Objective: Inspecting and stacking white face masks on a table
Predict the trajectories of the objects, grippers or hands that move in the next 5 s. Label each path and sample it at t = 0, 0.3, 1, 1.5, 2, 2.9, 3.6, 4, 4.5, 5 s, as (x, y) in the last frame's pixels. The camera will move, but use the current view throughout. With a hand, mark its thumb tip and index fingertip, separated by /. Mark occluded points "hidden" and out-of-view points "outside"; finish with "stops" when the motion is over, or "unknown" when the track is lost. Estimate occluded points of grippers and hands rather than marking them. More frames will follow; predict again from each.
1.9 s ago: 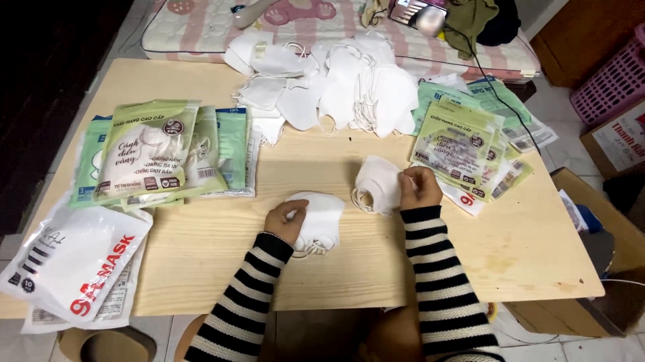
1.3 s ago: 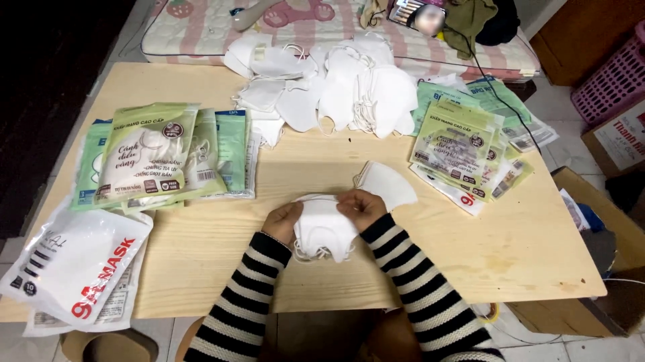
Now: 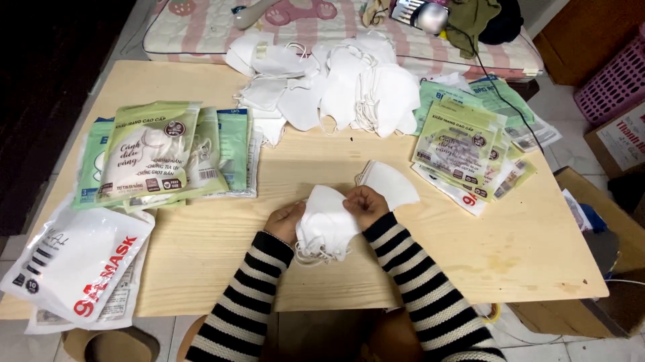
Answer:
white face mask: (329, 216) (347, 209) (325, 222) (324, 219) hidden hidden hidden hidden hidden hidden
white face mask: (390, 184) (390, 184) (379, 186) (379, 185) (335, 218) (334, 217) (335, 221) (333, 224) (328, 224) (324, 224)
left hand: (305, 200)/(311, 208) (300, 201)/(306, 210) (306, 205)/(304, 203) (306, 204)/(302, 197) (305, 202)/(307, 198) (307, 202)/(311, 196) (303, 200)/(309, 194) (303, 201)/(310, 196) (309, 204)/(315, 202) (311, 204)/(315, 199)
right hand: (345, 202)/(348, 198) (362, 194)/(365, 190) (385, 187)/(399, 172) (391, 186)/(401, 174) (345, 204)/(351, 197) (345, 204)/(350, 197) (348, 206)/(353, 200) (345, 209)/(350, 203) (342, 207)/(348, 202) (334, 210)/(339, 201)

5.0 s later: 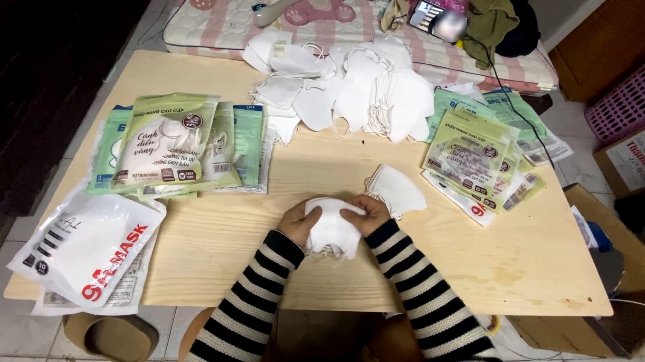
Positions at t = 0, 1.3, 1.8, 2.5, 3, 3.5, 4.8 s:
white face mask: (333, 223) (344, 217) (330, 223) hidden hidden hidden hidden
white face mask: (398, 189) (398, 189) (388, 187) (365, 200) (328, 222) (329, 220) hidden
white face mask: hidden hidden hidden (391, 176) (387, 187) (388, 187) (348, 210)
left hand: (321, 203)/(325, 199) (307, 198)/(308, 197) (310, 205)/(311, 196) (309, 202)/(314, 195) (313, 201)/(313, 199) (309, 200)/(310, 194) (302, 195)/(310, 196)
right hand: (343, 210)/(348, 202) (356, 205)/(361, 198) (393, 190)/(404, 177) (381, 192)/(386, 184) (391, 189)/(404, 179) (403, 186)/(410, 179) (368, 196)/(372, 192)

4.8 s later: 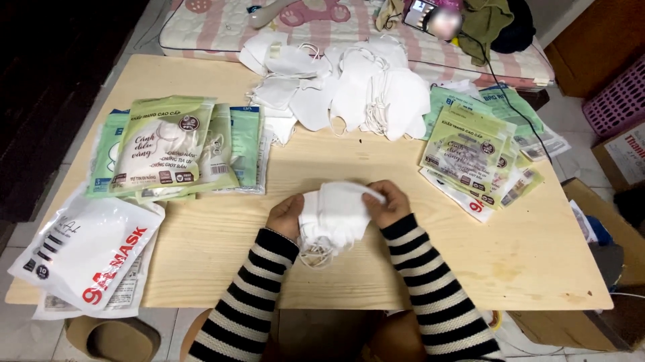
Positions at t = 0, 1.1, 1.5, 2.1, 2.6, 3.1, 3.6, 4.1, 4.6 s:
stack of white face masks: (321, 229) (331, 223) (326, 222) (322, 230) (326, 228) (299, 225) (322, 234) (327, 233) (318, 229)
long fanned stack of white masks: (273, 105) (273, 105) (273, 105) (273, 105) (273, 105) (280, 102) (301, 108) (380, 159) (374, 163)
white face mask: (309, 109) (309, 109) (309, 109) (310, 105) (357, 98) (372, 82) stops
white face mask: (346, 209) (335, 218) (330, 217) hidden hidden hidden hidden hidden hidden
left hand: (300, 195)/(308, 195) (310, 194)/(315, 192) (312, 199)/(313, 191) (320, 211)/(320, 202) (317, 215)/(320, 206) (311, 220)/(311, 213) (316, 216)/(313, 208) (316, 214)/(311, 205) (305, 201)/(306, 195)
right hand: (365, 195)/(369, 191) (350, 202)/(355, 197) (356, 191)/(360, 184) (303, 129)/(314, 113) (352, 85)/(373, 70) (269, 100)/(318, 93) (301, 104)/(337, 87) (386, 163)/(423, 139) (378, 167)/(398, 146)

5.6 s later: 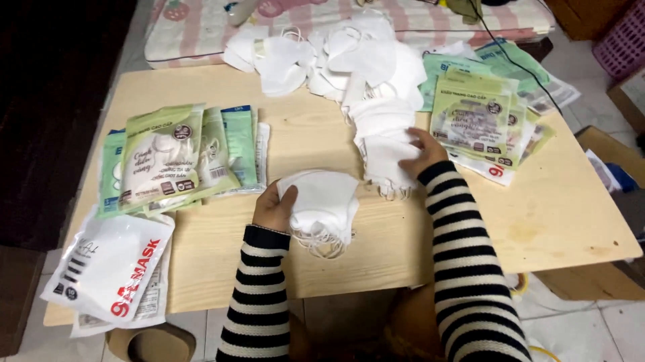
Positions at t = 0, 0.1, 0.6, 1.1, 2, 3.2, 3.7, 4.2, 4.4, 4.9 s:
stack of white face masks: (321, 208) (322, 210) (330, 214) (334, 215) (327, 213) (328, 213) (327, 211) (333, 217) (334, 215) (324, 209)
white face mask: (389, 161) (390, 163) (392, 170) (387, 172) (403, 164) (402, 178) (400, 180) (339, 209) (340, 209) (374, 164)
left hand: (294, 186)/(296, 179) (296, 186)/(298, 179) (309, 192)/(311, 185) (312, 193)/(315, 183) (307, 192)/(307, 183) (305, 192)/(306, 183) (304, 191)/(308, 184) (308, 189)/(314, 186) (312, 189)/(316, 188) (292, 186)/(298, 186)
right hand: (402, 164)/(409, 133) (400, 160)/(410, 134) (403, 165)/(407, 146) (396, 168)/(398, 153) (421, 154)/(420, 138) (414, 167)/(413, 150) (411, 164)/(409, 148) (345, 192)/(345, 180) (346, 189)/(344, 182) (397, 144)/(392, 138)

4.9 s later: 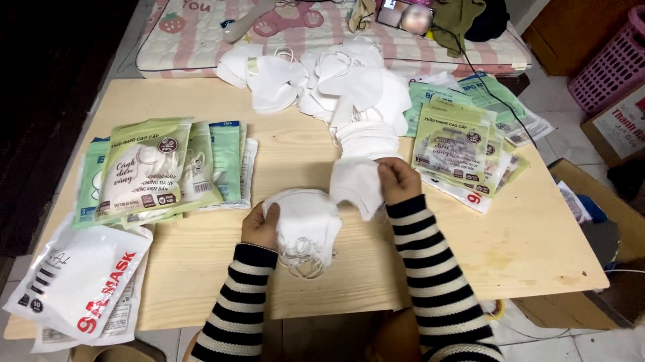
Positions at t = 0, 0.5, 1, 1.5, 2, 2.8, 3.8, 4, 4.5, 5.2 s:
stack of white face masks: (305, 227) (314, 233) (307, 228) (308, 229) (309, 224) (315, 239) (311, 237) (316, 239) (318, 240) (315, 233)
white face mask: (357, 185) (320, 227) (311, 218) hidden hidden hidden hidden hidden hidden hidden
white face mask: hidden hidden (375, 178) (366, 181) (313, 213) (320, 237) hidden hidden hidden hidden
white face mask: hidden hidden hidden hidden hidden (371, 185) (325, 230) (322, 236) (323, 241) hidden
left hand: (275, 203)/(281, 203) (295, 207)/(295, 206) (283, 206)/(280, 198) (286, 208)/(282, 193) (281, 203)/(270, 189) (302, 227)/(311, 220) (304, 212)/(307, 211) (302, 214)/(304, 212) (309, 223)/(308, 221) (288, 204)/(294, 201)
right hand: (379, 167)/(374, 161) (333, 195)/(331, 189) (360, 193)/(368, 171) (390, 174)/(393, 165) (336, 205)/(337, 200) (373, 193)/(384, 163) (326, 229)/(326, 207) (334, 214)/(336, 189) (375, 191)/(382, 165) (371, 194)/(376, 173)

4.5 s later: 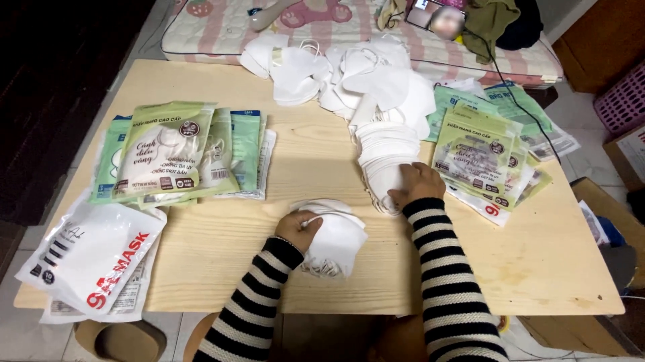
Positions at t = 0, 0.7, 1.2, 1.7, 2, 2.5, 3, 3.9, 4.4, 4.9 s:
white face mask: (388, 184) (393, 194) (335, 221) (339, 224) (335, 228) (334, 226) hidden hidden hidden hidden
white face mask: hidden hidden hidden hidden (387, 182) (394, 181) (336, 219) (332, 224) stops
left hand: (324, 219)/(323, 217) (305, 198)/(311, 196) (309, 200)/(320, 204) (316, 203)/(323, 200) (321, 208)/(329, 207) (313, 207)/(321, 204) (300, 196)/(309, 191) (315, 208)/(319, 199) stops
right hand: (392, 193)/(402, 167) (392, 195)/(398, 174) (336, 220)/(340, 203) (384, 183)/(392, 164) (393, 189)/(407, 154) (409, 178)/(413, 174) (344, 210)/(351, 204) (387, 184)/(400, 154) (391, 186)/(407, 158) (396, 186)/(407, 168)

